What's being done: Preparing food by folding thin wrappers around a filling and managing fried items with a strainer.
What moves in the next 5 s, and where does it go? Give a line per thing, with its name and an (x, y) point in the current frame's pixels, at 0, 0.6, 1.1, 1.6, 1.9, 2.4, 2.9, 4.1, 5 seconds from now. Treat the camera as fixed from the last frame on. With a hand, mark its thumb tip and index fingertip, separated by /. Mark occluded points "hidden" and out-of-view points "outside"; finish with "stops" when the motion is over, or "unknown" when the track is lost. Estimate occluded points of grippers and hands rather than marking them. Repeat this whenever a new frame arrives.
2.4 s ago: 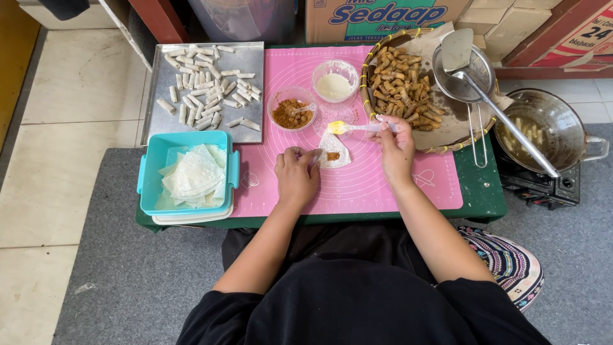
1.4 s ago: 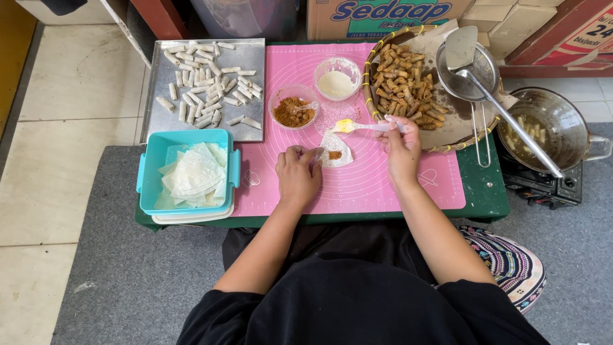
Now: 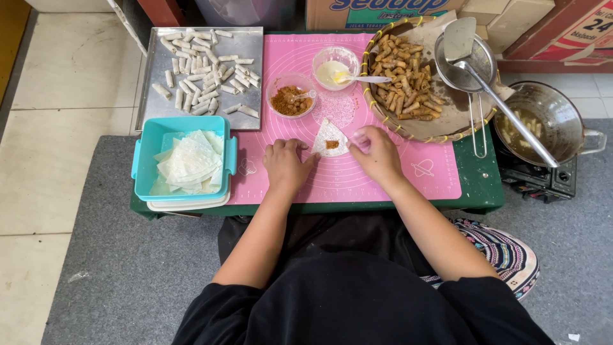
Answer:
left hand: (314, 158)/(303, 149) (314, 154)/(305, 152) (317, 151)/(309, 151) (317, 151)/(310, 149) (318, 150)/(311, 149) (320, 149)/(315, 149) (329, 152)/(325, 150) (320, 158)/(325, 150) (321, 162)/(323, 147)
right hand: (347, 150)/(354, 139) (348, 150)/(352, 146) (341, 153)/(347, 141) (335, 153)/(337, 145) (329, 154)/(331, 148) (332, 160)/(331, 152) (340, 162)/(332, 155) (345, 161)/(335, 156) (347, 155)/(338, 150)

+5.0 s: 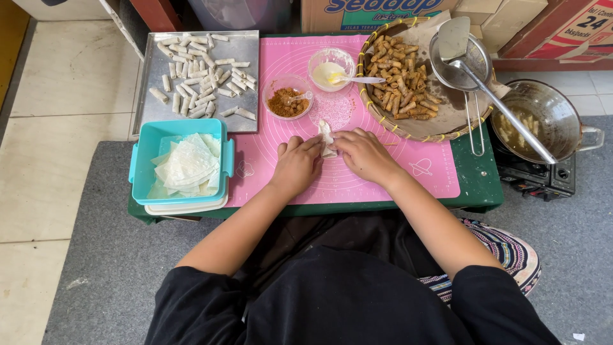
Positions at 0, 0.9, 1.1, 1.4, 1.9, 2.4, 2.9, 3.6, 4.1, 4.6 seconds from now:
left hand: (320, 162)/(321, 147) (322, 161)/(321, 154) (318, 162)/(319, 157) (319, 161)/(318, 158) (318, 162)/(317, 160) (320, 158)/(318, 156) (322, 159)/(318, 155) (318, 151)/(315, 148) stops
right hand: (345, 154)/(336, 150) (344, 157)/(337, 154) (344, 157)/(334, 154) (345, 158)/(333, 152) (344, 157)/(334, 152) (334, 164)/(332, 153) (332, 157)/(334, 154) (333, 151)/(333, 149) (331, 148)/(333, 144) (331, 144)/(334, 139)

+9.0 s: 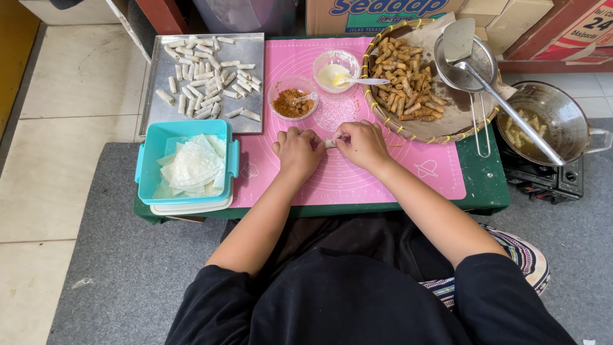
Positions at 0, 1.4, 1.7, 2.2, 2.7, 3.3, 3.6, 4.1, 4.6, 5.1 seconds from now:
thin wrapper with brown filling: (329, 143) (331, 141) (333, 142) (337, 144) (343, 127) (245, 81) (212, 67) hidden hidden hidden
left hand: (324, 145)/(317, 146) (321, 148)/(320, 144) (326, 153)/(323, 145) (329, 146)/(325, 145) (330, 128)/(324, 126) (179, 124)/(170, 111) (151, 119)/(139, 110) (117, 142)/(110, 133) (201, 93)/(201, 83) (191, 96)/(189, 92)
right hand: (337, 144)/(338, 138) (338, 140)/(338, 138) (339, 139)/(338, 134) (343, 145)/(342, 135) (347, 125)/(348, 114) (252, 80)/(250, 72) (212, 56)/(214, 39) (221, 59)/(216, 54) (217, 82)/(214, 63) (235, 110)/(234, 88)

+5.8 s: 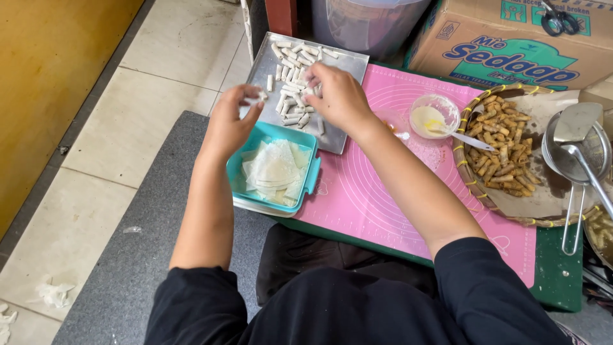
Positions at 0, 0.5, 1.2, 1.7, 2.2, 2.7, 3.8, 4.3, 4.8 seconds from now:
stack of thin white wrappers: (274, 166) (278, 164) (275, 162) (274, 161) (269, 157) (254, 157) (275, 177) stops
thin triangular wrapper: hidden hidden hidden hidden hidden (297, 148) (298, 152) (287, 156) (271, 150)
thin triangular wrapper: hidden hidden hidden hidden hidden hidden hidden (300, 165) (314, 146)
left hand: (261, 103)/(261, 94) (269, 169)/(260, 156) (268, 159)/(263, 150) (263, 152)/(260, 146) (247, 145)/(251, 144) (232, 144)/(236, 141) (284, 152)/(278, 131) (291, 152)/(284, 142) (276, 150)/(267, 143)
right hand: (305, 99)/(307, 83) (300, 160)/(299, 154) (291, 159)/(289, 145) (289, 150)/(286, 147) (287, 166)/(288, 140) (311, 148)/(306, 124) (321, 160)/(325, 122) (304, 159)/(304, 145) (316, 146)/(314, 140)

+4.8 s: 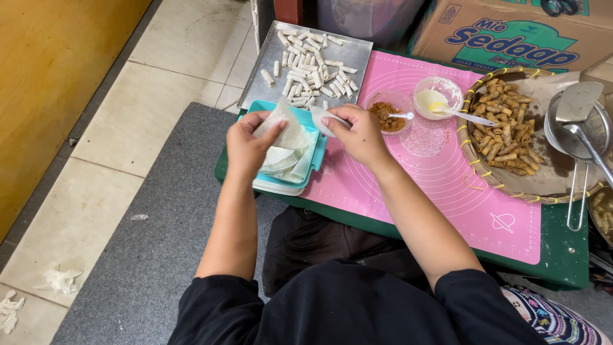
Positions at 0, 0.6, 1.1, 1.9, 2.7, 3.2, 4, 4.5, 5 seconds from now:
thin triangular wrapper: (281, 126) (256, 121) (374, 145) (415, 174) stops
thin triangular wrapper: (323, 121) (292, 143) hidden hidden hidden hidden hidden hidden hidden
small clear plastic spoon: (401, 115) (401, 115) (401, 115) (401, 115) (412, 112) (396, 112) (405, 116) (404, 124) (401, 128)
left hand: (287, 123)/(277, 117) (241, 112)/(240, 114) (372, 136)/(367, 135) (397, 140)/(389, 136) (387, 123)/(381, 115) (385, 121)/(380, 111) stops
right hand: (324, 120)/(322, 115) (298, 119)/(300, 101) (391, 142)/(391, 133) (434, 153)/(438, 146) (421, 117)/(423, 114) (413, 118)/(412, 117) (426, 114)/(425, 104) (416, 124)/(417, 112) (414, 131)/(415, 118)

